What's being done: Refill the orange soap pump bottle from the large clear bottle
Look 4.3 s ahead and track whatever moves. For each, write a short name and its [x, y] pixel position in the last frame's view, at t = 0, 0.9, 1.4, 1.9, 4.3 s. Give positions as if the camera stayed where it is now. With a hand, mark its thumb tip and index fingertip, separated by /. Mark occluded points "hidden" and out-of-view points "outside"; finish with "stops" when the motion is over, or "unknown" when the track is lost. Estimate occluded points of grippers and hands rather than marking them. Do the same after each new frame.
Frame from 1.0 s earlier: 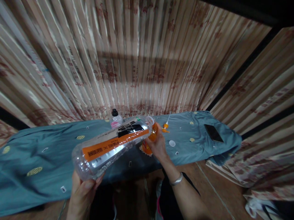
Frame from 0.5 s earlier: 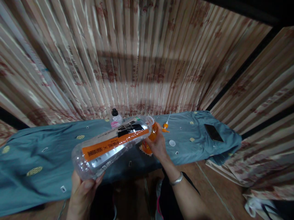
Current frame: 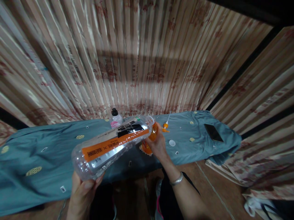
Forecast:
large clear bottle with orange and silver label: [112, 147] [113, 144] [117, 145] hidden [107, 146]
left hand: [94, 176]/[98, 154] [94, 168]/[102, 155] [103, 170]/[105, 159] unknown
right hand: [143, 136]/[153, 122] [144, 134]/[154, 121] [145, 134]/[154, 121] [144, 135]/[153, 121] [141, 144]/[150, 125]

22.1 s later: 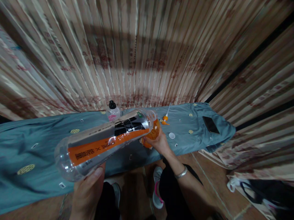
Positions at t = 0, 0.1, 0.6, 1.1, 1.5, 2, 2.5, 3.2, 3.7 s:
large clear bottle with orange and silver label: [105, 143] [105, 143] [106, 143] [106, 143] [106, 144] [109, 143] [110, 142] [113, 139] [113, 140]

